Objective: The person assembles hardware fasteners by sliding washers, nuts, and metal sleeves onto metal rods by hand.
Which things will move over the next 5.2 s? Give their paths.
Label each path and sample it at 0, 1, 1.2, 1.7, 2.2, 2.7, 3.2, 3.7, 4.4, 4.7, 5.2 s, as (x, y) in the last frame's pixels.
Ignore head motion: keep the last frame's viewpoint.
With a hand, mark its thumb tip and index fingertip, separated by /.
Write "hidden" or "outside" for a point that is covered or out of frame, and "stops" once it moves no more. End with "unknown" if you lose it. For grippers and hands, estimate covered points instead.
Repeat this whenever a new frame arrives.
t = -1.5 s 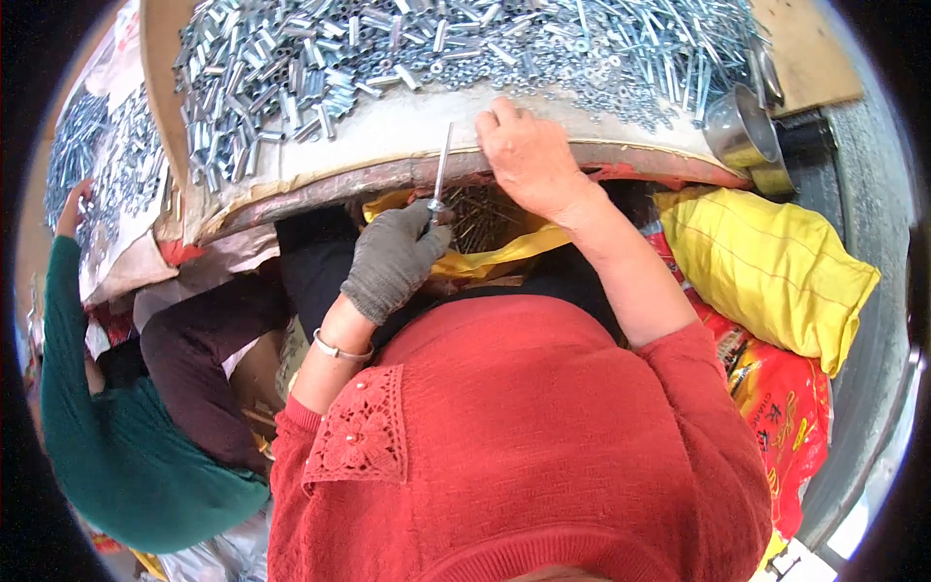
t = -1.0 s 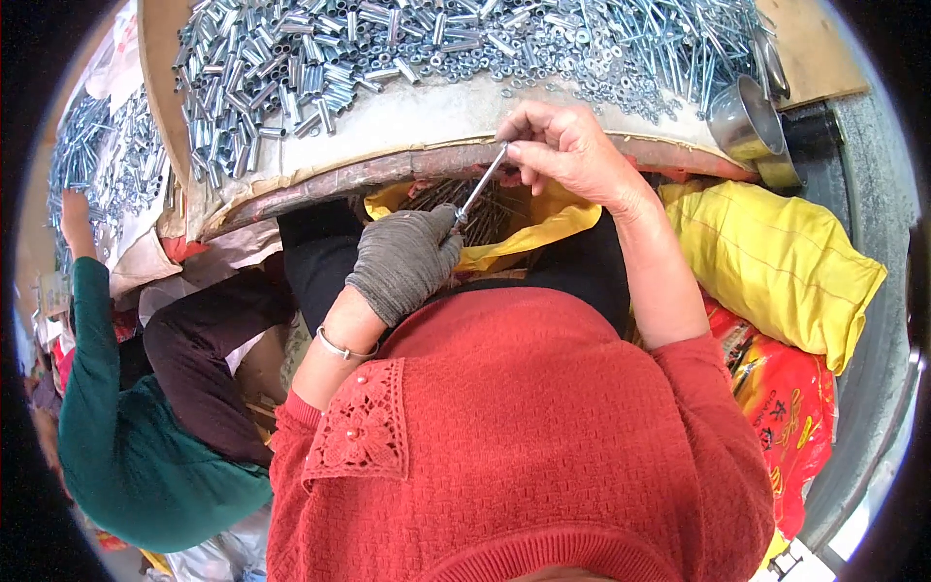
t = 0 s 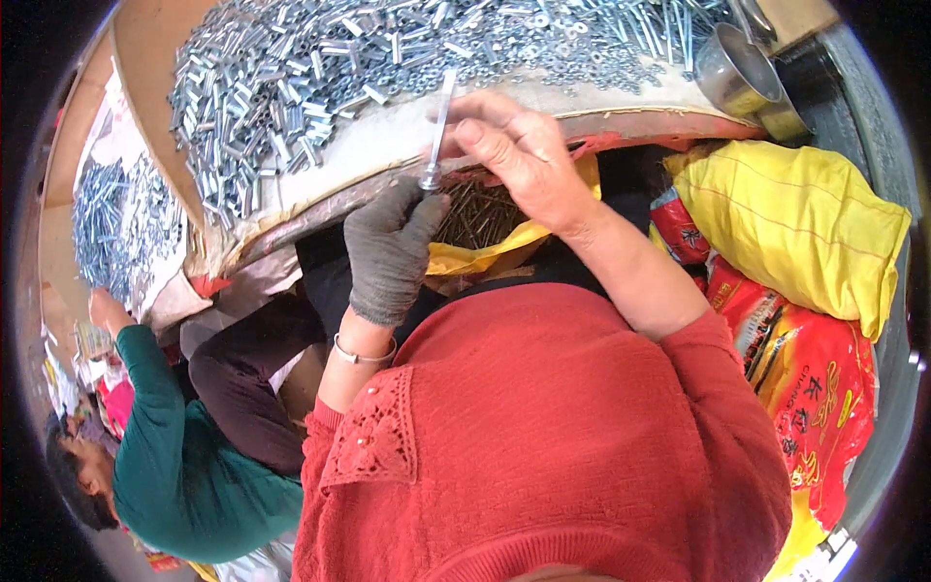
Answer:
long metal bolt: (438, 143) (483, 181) hidden hidden hidden hidden hidden hidden hidden hidden hidden
handful of metal sleeves: hidden hidden hidden hidden hidden (455, 49) (445, 73) (438, 222) (410, 217) (425, 220) (421, 217)
long metal bolt: hidden hidden hidden hidden hidden hidden hidden hidden (520, 3) (543, 108) (548, 93)
left hand: (440, 200)/(424, 208) (451, 210)/(446, 190) (379, 122)/(387, 106) (413, 64)/(406, 57) (445, 51)/(453, 41) (472, 57)/(472, 51) (461, 63)/(459, 54) (443, 201)/(457, 208) (391, 189)/(422, 176) (411, 190)/(439, 176) (406, 192)/(433, 174)
right hand: (471, 122)/(443, 119) (474, 185)/(493, 183) (559, 80)/(571, 74) (570, 74)/(582, 76) (571, 73)/(580, 76) (568, 74)/(580, 77) (571, 74)/(579, 76) (546, 10)/(550, 6) (524, 23)/(521, 7) (567, 117)/(577, 112) (564, 113)/(582, 119)

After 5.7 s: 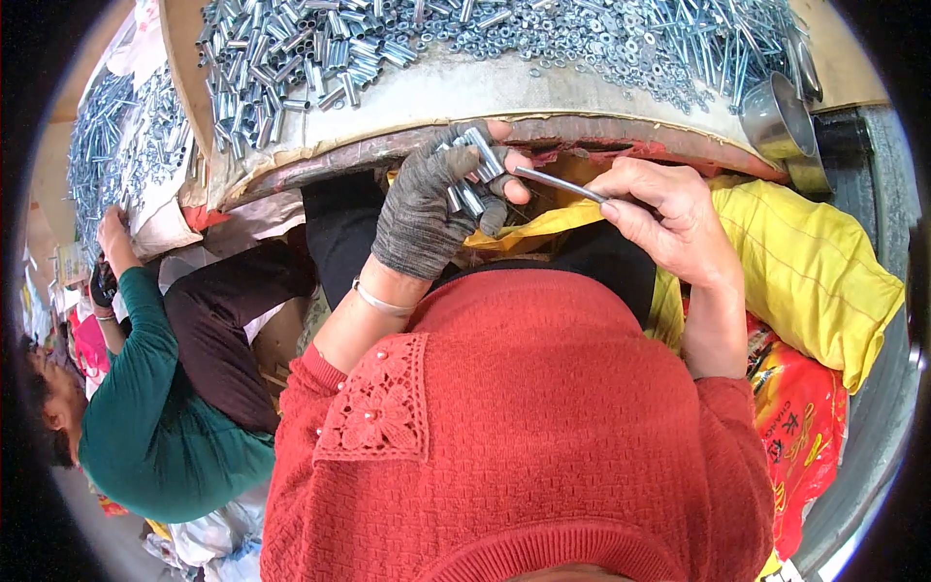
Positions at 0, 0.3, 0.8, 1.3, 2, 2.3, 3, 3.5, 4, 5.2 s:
handful of metal sleeves: (474, 175) (483, 166) (479, 182) (498, 185) (479, 186) (474, 189) (470, 195) (442, 183) (455, 198) (448, 195)
long metal bolt: (564, 185) (576, 173) (511, 149) (502, 149) (502, 146) (497, 147) (492, 148) (468, 129) (493, 144) (486, 146)
left hand: (471, 145)/(507, 126) (510, 176)/(529, 163) (481, 134)/(499, 135) (530, 192)/(530, 194) (519, 197)/(511, 203) (515, 203)/(504, 209) (513, 210)/(502, 214) (482, 192)/(467, 196) (469, 199)/(457, 191) (458, 198)/(452, 186)
right hand: (607, 206)/(599, 193) (622, 195)/(614, 183) (541, 170)/(546, 155) (526, 108)/(534, 77) (605, 86)/(596, 74) (608, 86)/(592, 70) (569, 77)/(572, 72) (546, 96)/(560, 83) (539, 93)/(535, 95) (523, 84)/(509, 91)

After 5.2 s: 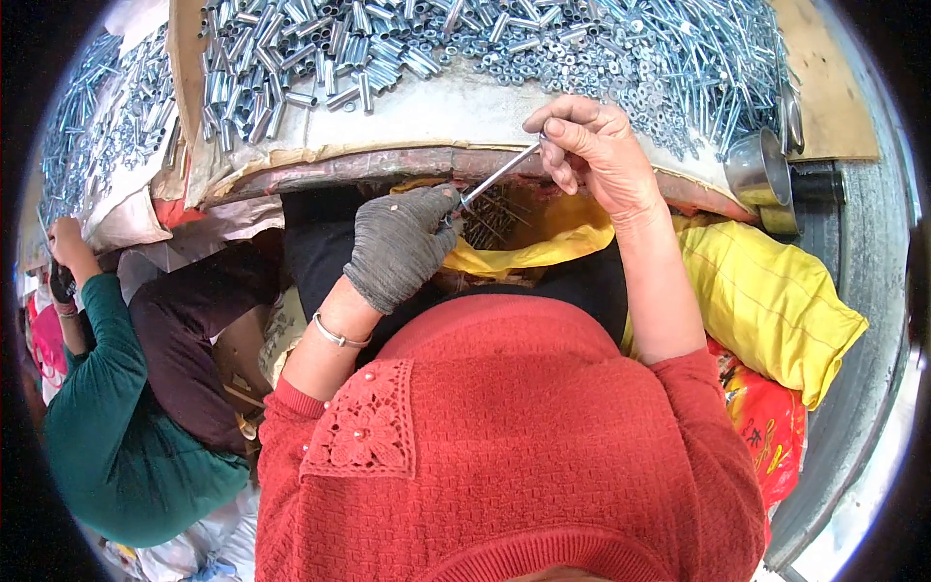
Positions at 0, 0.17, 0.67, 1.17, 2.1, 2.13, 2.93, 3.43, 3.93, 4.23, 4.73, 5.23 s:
handful of metal sleeves: (447, 218) (446, 215) (458, 223) (447, 225) (443, 212) (445, 212) (498, 203) (441, 133) (509, 211) (549, 200) (456, 180) (480, 211)
long metal bolt: (498, 175) (493, 176) (509, 186) (503, 181) (484, 156) (486, 156) (575, 170) (470, 67) (584, 176) (601, 182) hidden hidden
left hand: (457, 222)/(451, 209) (453, 218)/(450, 205) (463, 226)/(458, 216) (457, 221)/(457, 209) (473, 223)/(463, 217) (476, 224)/(464, 218) (525, 221)/(515, 200) (489, 161)/(472, 164) (538, 226)/(520, 208) (549, 215)/(547, 195) (500, 198)/(486, 198) (481, 170)/(505, 177)
right hand: (550, 120)/(532, 124) (541, 131)/(529, 134) (558, 141)/(548, 144) (541, 130)/(503, 148) (516, 86)/(517, 85) (516, 92)/(511, 93) (564, 192)/(546, 170) (624, 157)/(552, 129) (606, 151)/(571, 164) (587, 174)/(576, 195) (667, 117)/(666, 122) (709, 132)/(718, 135)

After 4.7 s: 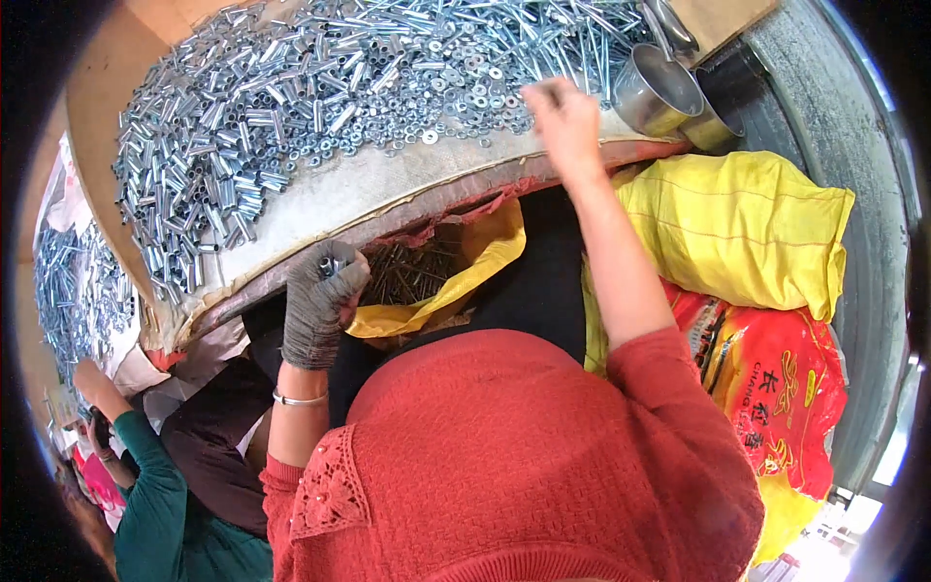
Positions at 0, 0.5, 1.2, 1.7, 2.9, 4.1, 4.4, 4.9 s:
handful of metal sleeves: (329, 268) (358, 284) (359, 287) (373, 268) (339, 277) (351, 280) (349, 282) (333, 278)
long metal bolt: hidden hidden (445, 197) (438, 208) (336, 234) (348, 244) (346, 245) (332, 245)
left hand: (369, 266)/(364, 269) (341, 251)/(370, 244) (343, 250)/(370, 249) (398, 274)/(396, 259) (373, 272)/(381, 279) (380, 275)/(383, 294) (378, 278)/(381, 293) (367, 275)/(371, 286)
right hand: (517, 98)/(525, 101) (568, 87)/(583, 83) (531, 145)/(505, 141) (494, 143)/(470, 147) (439, 132)/(438, 127) (443, 160)/(452, 149) (453, 169)/(461, 159) (422, 147)/(434, 132)

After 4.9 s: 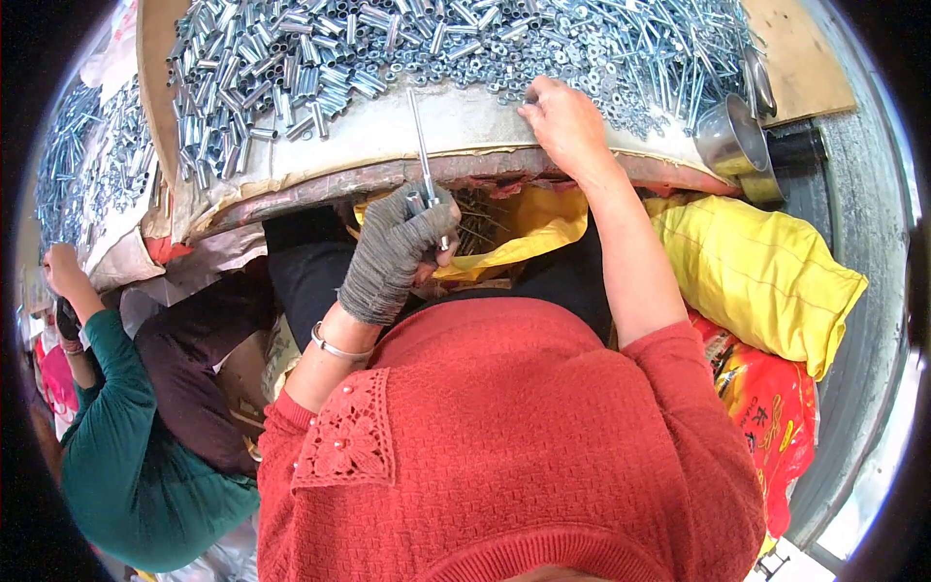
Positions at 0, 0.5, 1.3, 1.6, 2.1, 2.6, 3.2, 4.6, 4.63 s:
handful of metal sleeves: (416, 202) (420, 220) (421, 227) (408, 208) (472, 193) (660, 194) hidden (618, 229) (610, 237)
long metal bolt: (426, 167) (462, 180) (458, 186) (433, 165) (519, 147) (736, 213) (709, 67) hidden hidden
left hand: (458, 210)/(453, 223) (434, 226)/(423, 218) (440, 227)/(433, 220) (437, 214)/(426, 224) (500, 212)/(485, 214) (678, 216)/(658, 204) (688, 132)/(668, 118) (636, 231)/(644, 203) (630, 235)/(642, 208)
right hand: (522, 108)/(535, 99) (510, 132)/(513, 136) (493, 116)/(484, 123) (498, 97)/(502, 89) (557, 106)/(563, 109) (769, 239)/(786, 224) (787, 250)/(745, 191) (662, 196)/(653, 212) (651, 198)/(645, 211)

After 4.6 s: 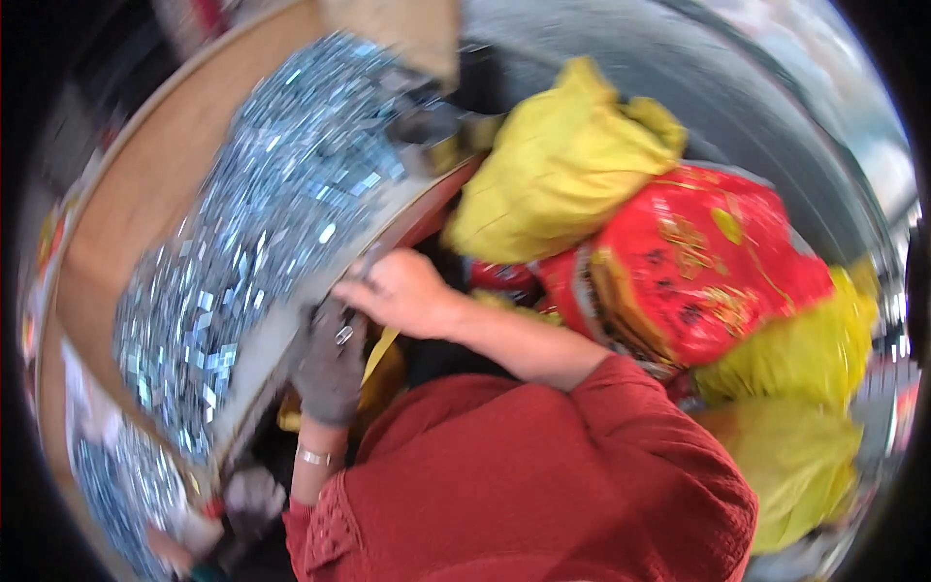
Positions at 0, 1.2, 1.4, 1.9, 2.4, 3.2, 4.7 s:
handful of metal sleeves: (343, 335) hidden hidden (293, 393) (294, 385) (304, 389) hidden
long metal bolt: hidden hidden hidden (307, 294) (313, 308) (283, 362) (299, 365)
left hand: (355, 319)/(343, 302) (294, 372)/(310, 368) (291, 373)/(310, 371) (272, 382)/(291, 367) (268, 368)/(285, 351) (274, 362)/(296, 362) (318, 370)/(332, 377)
right hand: (341, 291)/(366, 291) (362, 197)/(363, 194) (353, 196)/(358, 189) (309, 274)/(305, 268) (327, 256)/(316, 268) (309, 374)/(322, 380) (336, 278)/(338, 269)

